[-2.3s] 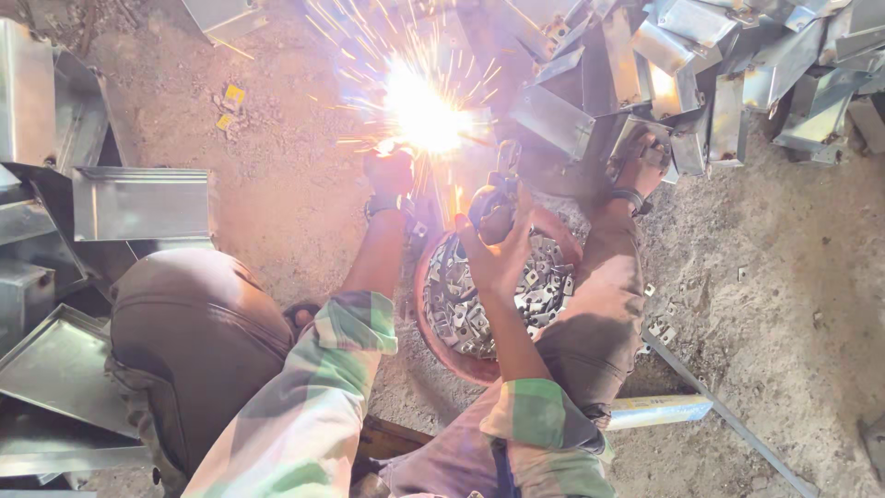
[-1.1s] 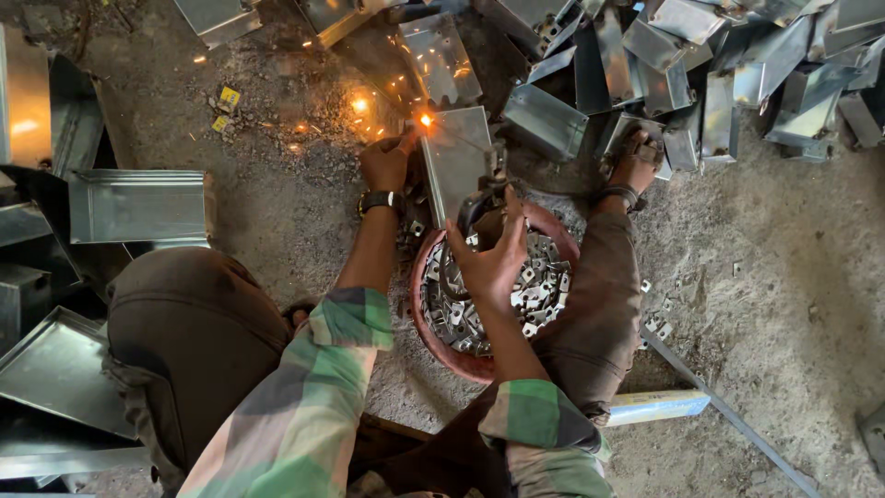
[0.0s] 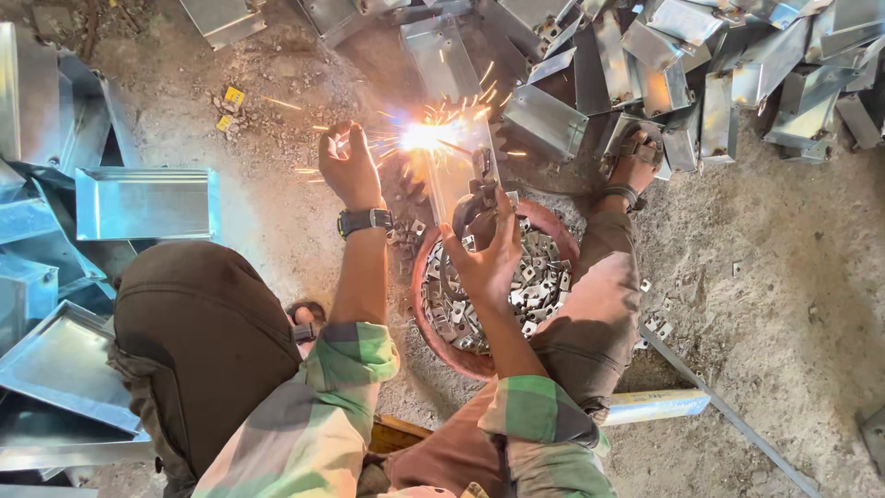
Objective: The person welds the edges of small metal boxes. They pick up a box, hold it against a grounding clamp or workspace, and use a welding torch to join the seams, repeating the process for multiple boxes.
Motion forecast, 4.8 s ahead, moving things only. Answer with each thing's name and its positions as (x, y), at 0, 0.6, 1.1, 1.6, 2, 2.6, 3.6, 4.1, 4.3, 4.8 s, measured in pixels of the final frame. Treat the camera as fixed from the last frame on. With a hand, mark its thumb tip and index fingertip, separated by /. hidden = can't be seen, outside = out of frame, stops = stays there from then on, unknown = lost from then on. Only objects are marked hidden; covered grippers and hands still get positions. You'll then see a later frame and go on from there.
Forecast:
welding electrode holder: (481, 198) (480, 195) (488, 185) (482, 194) (482, 194) (601, 211) (630, 210) (628, 211) (638, 212) (630, 233)
galvanized metal box: (147, 205) (147, 205) (147, 205) (147, 205) (147, 205) (147, 205) (147, 205) (136, 211) (183, 225) (295, 261)
left hand: (355, 129)/(349, 125) (358, 129)/(353, 128) (361, 133)/(359, 137) (361, 136)/(360, 135) (362, 143)/(363, 141) (433, 203)/(446, 205) (325, 92)/(278, 83) (232, 186)/(207, 196) (263, 189)/(251, 216) (348, 236)/(342, 259)
right hand: (446, 227)/(500, 186) (445, 226)/(498, 184) (449, 212)/(506, 180) (447, 217)/(505, 177) (444, 218)/(498, 177) (569, 197)/(633, 200) (614, 205)/(657, 208) (624, 203)/(655, 207) (630, 205)/(661, 209) (629, 221)/(662, 225)

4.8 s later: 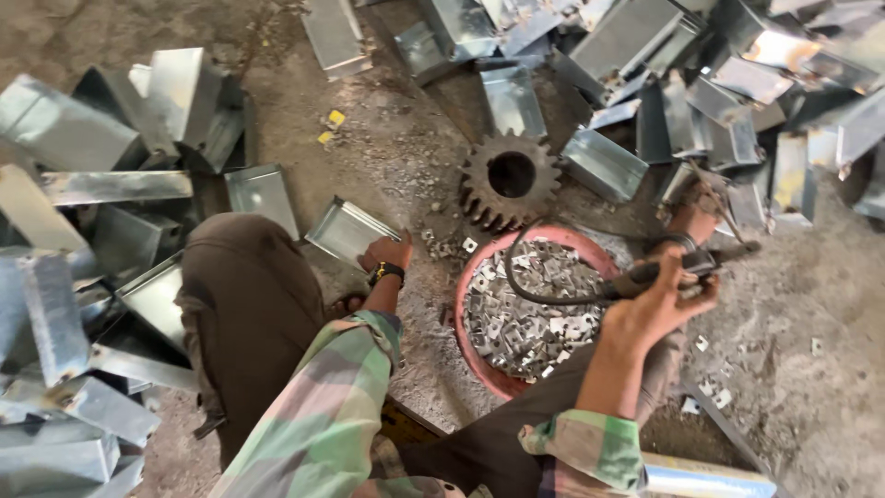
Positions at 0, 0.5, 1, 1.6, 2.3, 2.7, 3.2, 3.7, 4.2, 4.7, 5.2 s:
welding electrode holder: (673, 268) (688, 278) (701, 286) (676, 252) (573, 196) (556, 185) (544, 182) (539, 183) (529, 179) (534, 184) (522, 193)
galvanized metal box: (354, 235) (466, 143) (520, 169) stops
left hand: (405, 234)/(395, 254) (433, 176)/(440, 176) (470, 230)/(474, 227) (472, 283)/(474, 266) (486, 142)/(482, 139) (487, 144)/(484, 145) (481, 146)/(480, 143) (480, 151)/(480, 145) (481, 151)/(483, 146) (485, 142)/(481, 146) (436, 125)/(422, 124)
right hand: (673, 254)/(711, 267) (686, 267)/(718, 277) (697, 274)/(731, 288) (653, 247)/(702, 255) (536, 208)/(599, 198) (516, 201)/(582, 182) (505, 198)/(570, 178) (502, 201)/(563, 173) (492, 199)/(550, 166) (496, 207)/(553, 180) (490, 214)/(542, 181)

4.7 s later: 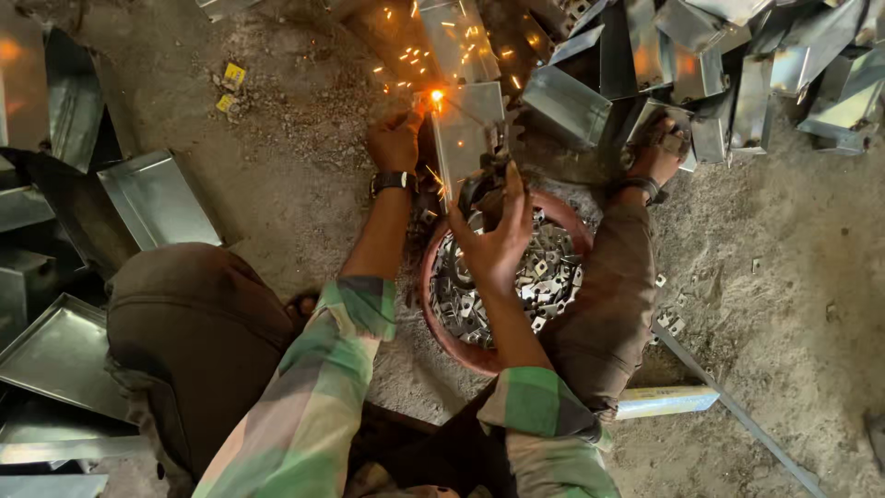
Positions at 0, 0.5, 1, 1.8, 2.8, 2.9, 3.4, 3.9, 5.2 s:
welding electrode holder: (491, 169) (478, 180) (476, 179) (621, 189) (738, 230) (726, 226) (666, 199) (605, 177) (638, 177)
galvanized metal box: (469, 138) (469, 138) (469, 138) (480, 159) (459, 138) stops
small metal tab with hole: (426, 102) hidden hidden hidden (502, 180) stops
small metal tab with hole: hidden hidden hidden hidden hidden hidden hidden (408, 146) (438, 158)
left hand: (418, 109)/(414, 112) (357, 99)/(340, 100) (349, 100)/(339, 93) (498, 140)/(499, 112) (429, 184)/(417, 174) (451, 248)/(446, 251) (461, 295)/(464, 282) (402, 147)/(397, 145) (420, 174)/(429, 168)
right hand: (452, 200)/(513, 162) (445, 208)/(500, 164) (440, 212)/(497, 165) (576, 189)/(659, 193) (713, 223)/(769, 242) (697, 216)/(757, 236) (630, 191)/(699, 208) (553, 171)/(627, 169) (609, 180)/(660, 181)

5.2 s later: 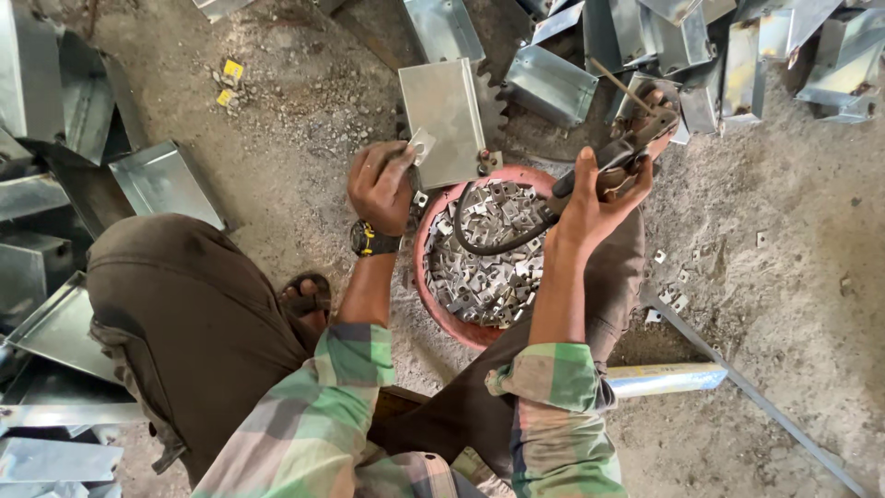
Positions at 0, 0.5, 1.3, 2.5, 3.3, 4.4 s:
welding electrode holder: (618, 152) (620, 157) (626, 162) (482, 130) (459, 134) (447, 126)
small metal tab with hole: (420, 144) (427, 150) (382, 215) hidden hidden hidden
left hand: (400, 159)/(408, 152) (409, 159)/(409, 158) (476, 310)/(473, 287) (395, 88)/(383, 88) (394, 101)/(393, 107) (393, 103)/(390, 99)
right hand: (588, 157)/(642, 156) (590, 159)/(642, 156) (600, 163)/(649, 160) (441, 152)/(508, 119) (418, 158)/(483, 121) (407, 161)/(468, 113)

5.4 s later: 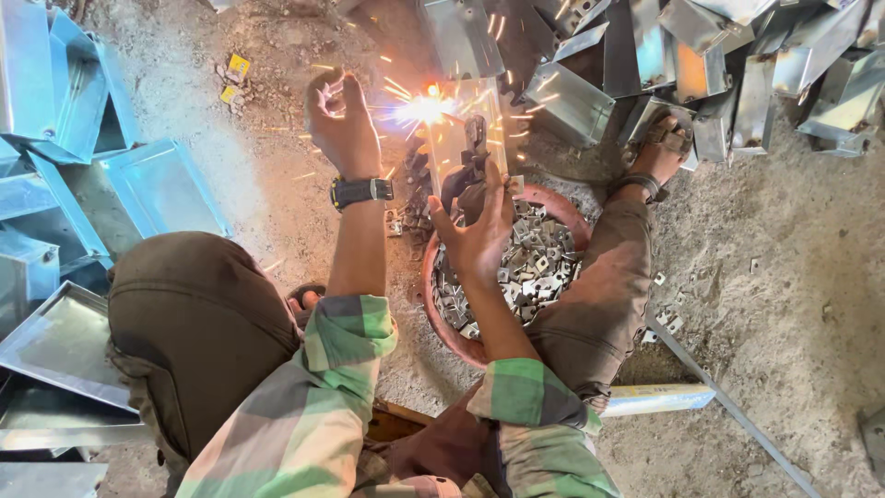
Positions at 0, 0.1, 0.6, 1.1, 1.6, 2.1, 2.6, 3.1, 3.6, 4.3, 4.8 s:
welding electrode holder: (473, 166) (472, 166) (469, 167) (503, 177) (645, 204) (670, 223) (647, 210) (591, 181) (580, 177) (596, 175) (595, 188)
galvanized metal box: (463, 136) (463, 136) (463, 136) (463, 136) (466, 142) outside outside outside stops
galvanized metal box: (166, 192) (166, 192) (166, 192) (166, 192) (166, 192) (166, 192) (166, 192) (166, 192) (166, 192) (167, 233) (258, 192)
galvanized metal box: hidden hidden hidden hidden hidden hidden hidden (191, 323) (185, 299) (398, 209) (398, 209)
galvanized metal box: hidden hidden hidden hidden hidden hidden hidden hidden hidden (224, 294) (278, 276)
left hand: (349, 78)/(340, 74) (346, 79)/(337, 73) (348, 84)/(340, 79) (373, 133)/(369, 147) (445, 204)/(443, 186) outside (196, 146)/(158, 126) (235, 324)/(140, 338) (223, 312)/(144, 301) (244, 267)/(223, 268) (310, 226)/(312, 228)
right hand: (434, 200)/(492, 158) (433, 200)/(491, 159) (431, 201)/(488, 154) (464, 186)/(531, 159) (618, 196)/(674, 206) (649, 212)/(698, 223) (624, 193)/(672, 197) (586, 162)/(624, 158) (573, 164)/(601, 163) (589, 166)/(609, 155) (591, 176)/(598, 172)

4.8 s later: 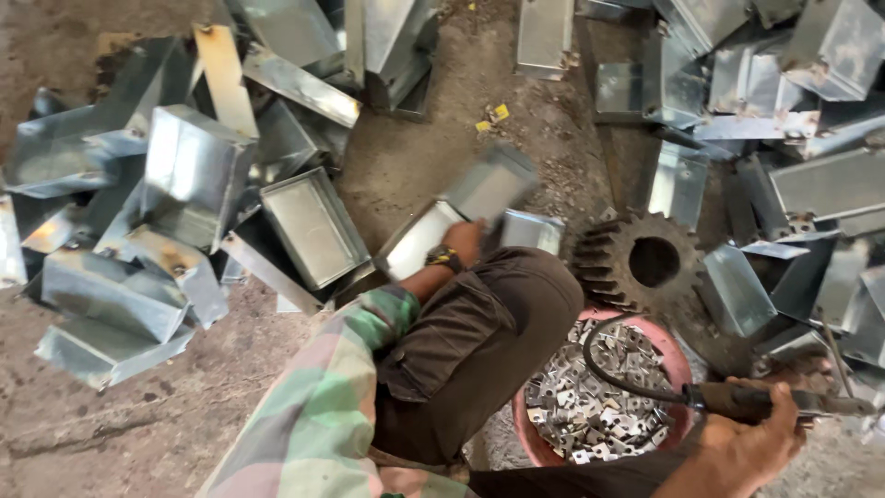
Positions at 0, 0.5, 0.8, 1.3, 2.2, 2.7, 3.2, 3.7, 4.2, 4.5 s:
welding electrode holder: (774, 401) (766, 405) (777, 421) (782, 459) (774, 430) (788, 465) outside outside outside outside
galvanized metal box: (491, 183) (567, 186) stops
galvanized metal box: (314, 228) (307, 230) (311, 230) (309, 221) (498, 193) stops
galvanized metal box: hidden hidden hidden hidden (367, 226) (514, 184) (752, 288) (724, 302) stops
left hand: (483, 230)/(480, 232) (362, 261)/(362, 233) (361, 272)/(366, 257) (359, 264)/(364, 247) (413, 274)/(420, 238) (503, 199)/(484, 188) (749, 218)/(721, 221) (672, 199)/(660, 193) (597, 407)/(605, 402) (598, 402)/(606, 389)
right hand: (783, 390)/(785, 390) (784, 396)/(786, 398) (791, 412)/(797, 419) (803, 450)/(790, 442) (789, 424)/(781, 418) (817, 465)/(801, 456) outside outside (833, 496)/outside (835, 496)/outside

